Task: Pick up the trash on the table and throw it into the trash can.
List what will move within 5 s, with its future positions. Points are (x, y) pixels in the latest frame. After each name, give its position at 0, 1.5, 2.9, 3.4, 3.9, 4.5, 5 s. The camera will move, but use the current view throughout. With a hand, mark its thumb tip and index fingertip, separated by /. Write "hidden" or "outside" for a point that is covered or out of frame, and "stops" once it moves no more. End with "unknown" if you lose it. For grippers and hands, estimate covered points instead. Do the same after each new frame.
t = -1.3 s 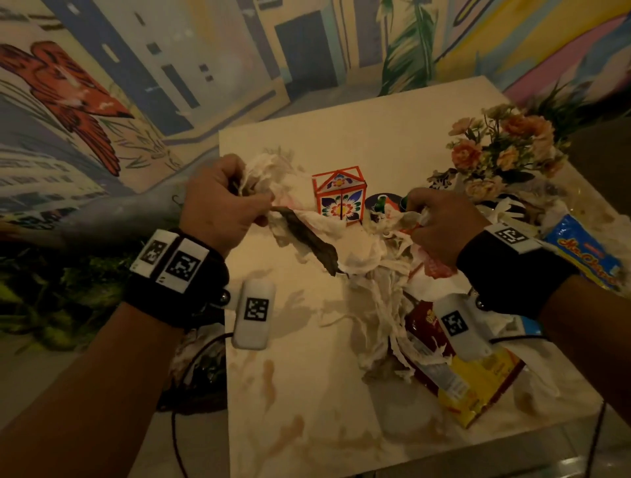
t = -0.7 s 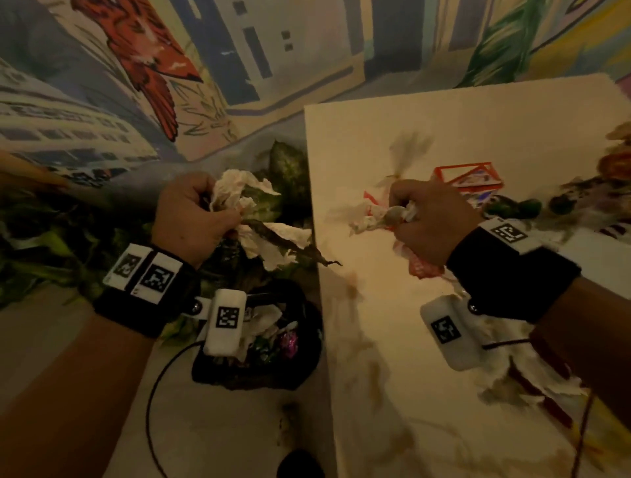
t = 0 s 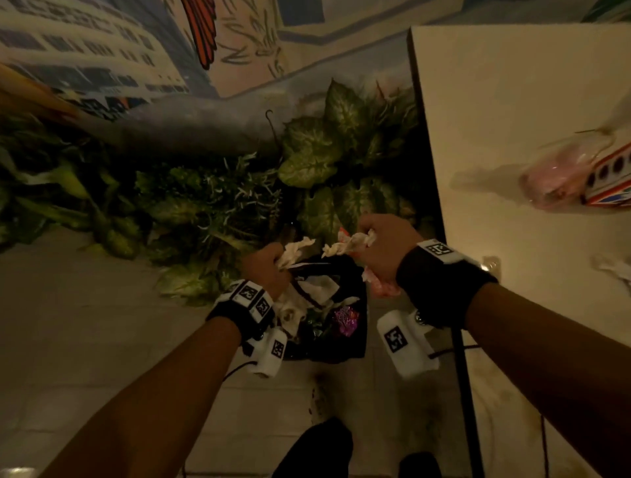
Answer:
pink wrapper with tissue: (363, 258) (340, 314) (340, 314) (340, 314) hidden hidden hidden
left hand: (286, 268)/(283, 262) (314, 238)/(318, 235) outside outside outside outside outside
right hand: (357, 246)/(362, 245) (384, 282)/(380, 262) outside outside outside outside outside

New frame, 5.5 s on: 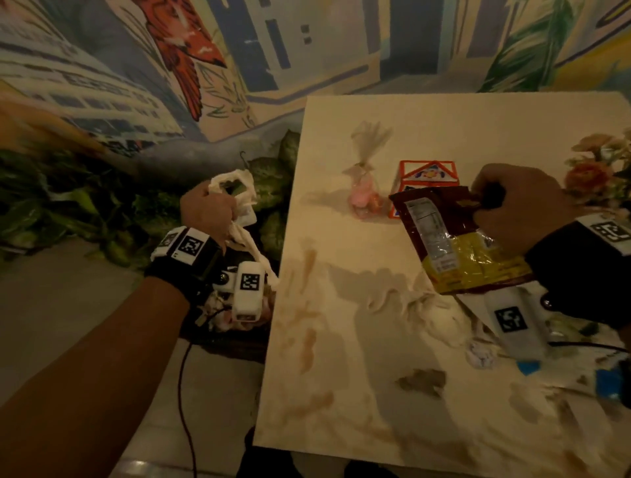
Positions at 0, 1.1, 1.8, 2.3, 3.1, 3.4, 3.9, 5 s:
wad of white tissue strips: (238, 202) (220, 287) (215, 305) stops
red and yellow snack bag: (458, 239) (239, 294) stops
torn paper strips with foil scrap: (434, 313) (434, 313) (434, 313) (434, 313) (434, 313) (434, 313) (455, 282) (458, 274)
white paper napkin: (519, 297) (519, 297) (519, 297) (519, 297) (519, 297) (553, 292) (551, 281) (550, 283)
left hand: (236, 210)/(235, 202) (208, 287)/(209, 280) (193, 265)/(194, 257) (261, 216)/(268, 208) (452, 305)/(457, 252) (454, 292)/(455, 262) (421, 290)/(421, 282) (438, 275)/(432, 273)
right hand: (481, 215)/(471, 198) (238, 274)/(248, 268) (226, 268)/(233, 251) (354, 278)/(351, 263) (537, 313)/(538, 256) (498, 312)/(478, 265) (504, 319)/(483, 281) (496, 301)/(480, 289)

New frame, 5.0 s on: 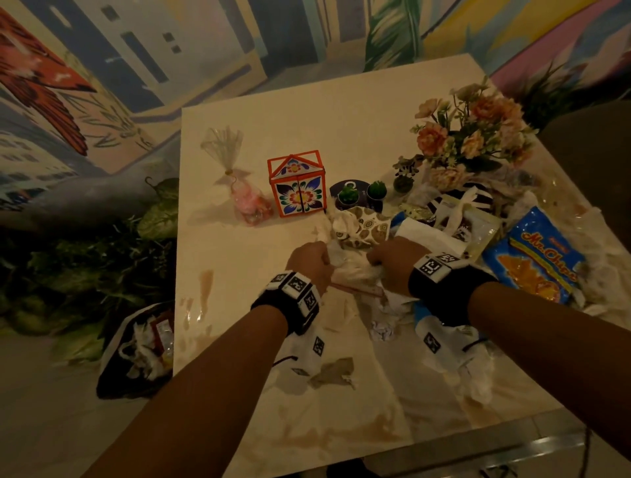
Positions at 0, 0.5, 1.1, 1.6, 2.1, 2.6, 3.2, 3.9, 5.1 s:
torn paper strips with foil scrap: (337, 261) (310, 222) (223, 207) (81, 260) (84, 302) (131, 324) (135, 327) (124, 299) (152, 314)
white paper napkin: (414, 248) (415, 240) (373, 239) (202, 256) (95, 306) (142, 332) (139, 342) (160, 346) (160, 346)
left hand: (332, 263)/(327, 263) (316, 230)/(306, 227) (215, 183)/(201, 184) (75, 242)/(61, 246) (85, 297)/(69, 301) (126, 319)/(122, 322) (128, 335)/(125, 327) (113, 315)/(116, 318) (357, 385)/(325, 302)
right hand: (382, 275)/(369, 267) (404, 226)/(410, 221) (362, 225)/(369, 220) (194, 244)/(205, 238) (91, 298)/(95, 292) (140, 325)/(150, 323) (144, 322)/(159, 311) (184, 281)/(186, 275) (405, 348)/(385, 271)

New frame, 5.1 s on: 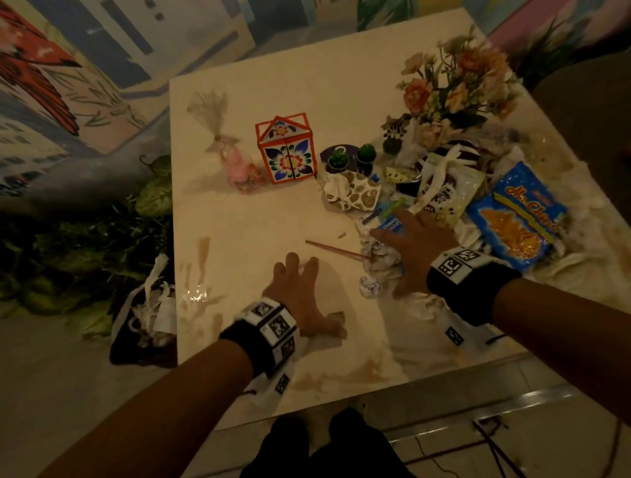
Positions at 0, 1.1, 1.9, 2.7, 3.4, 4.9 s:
thin red straw: (335, 249) (324, 244) (351, 270) (321, 211) (116, 239) hidden
small foil ball: (371, 287) (360, 267) hidden hidden hidden hidden
clear and blue plastic wrapper with tissue: (386, 237) (376, 225) (373, 187) (382, 148) (217, 179) hidden
left hand: (347, 332)/(316, 262) (367, 280)/(356, 257) (346, 266)/(347, 260) (309, 210)/(313, 211) (118, 214)/(120, 222) unknown
right hand: (391, 299)/(373, 229) (379, 242)/(372, 239) (394, 200)/(391, 195) (404, 157)/(403, 143) (242, 192)/(228, 180) unknown

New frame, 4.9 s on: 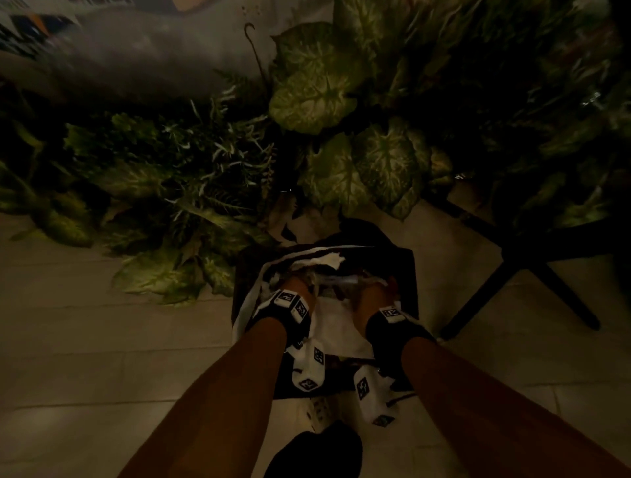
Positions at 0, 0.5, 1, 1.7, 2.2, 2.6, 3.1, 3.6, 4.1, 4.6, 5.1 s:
giraffe-patterned crumpled paper: outside outside outside outside outside outside outside outside outside hidden (571, 281)

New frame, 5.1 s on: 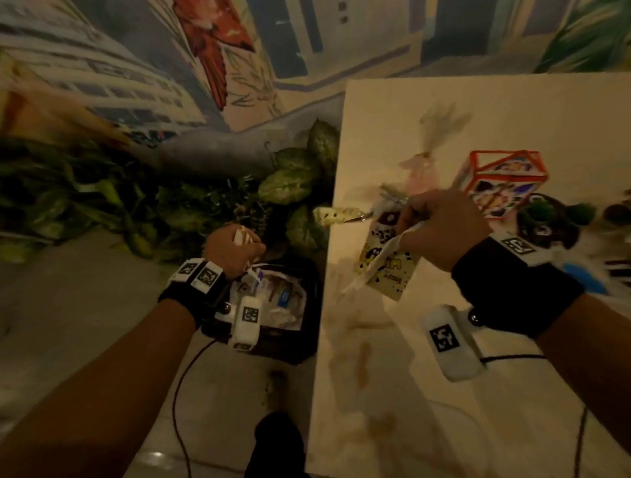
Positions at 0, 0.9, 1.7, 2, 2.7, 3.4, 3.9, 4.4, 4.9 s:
giraffe-patterned crumpled paper: (243, 239) (219, 283) (231, 293) hidden hidden hidden hidden hidden hidden
yellow spotted wrapper with paper strip: (386, 251) (237, 286) (246, 280) (246, 280) hidden hidden hidden hidden hidden
small blue and white wrapper: (584, 278) (584, 278) (584, 278) (584, 278) (584, 278) (584, 278) (578, 279) (583, 271) (597, 255)
blue and white packet with tissue: (630, 394) (630, 394) (630, 394) (630, 394) (630, 394) (630, 394) (621, 388) outside outside
left hand: (262, 245)/(257, 243) (232, 283)/(225, 289) (220, 288)/(220, 286) (227, 236)/(230, 233) (507, 277)/(507, 265) (629, 357)/outside (589, 332)/(591, 300) (569, 313)/(578, 286) (578, 278)/(567, 272)
right hand: (399, 243)/(401, 238) (249, 279)/(242, 282) (233, 298)/(239, 289) (241, 259)/(244, 248) outside outside outside outside outside

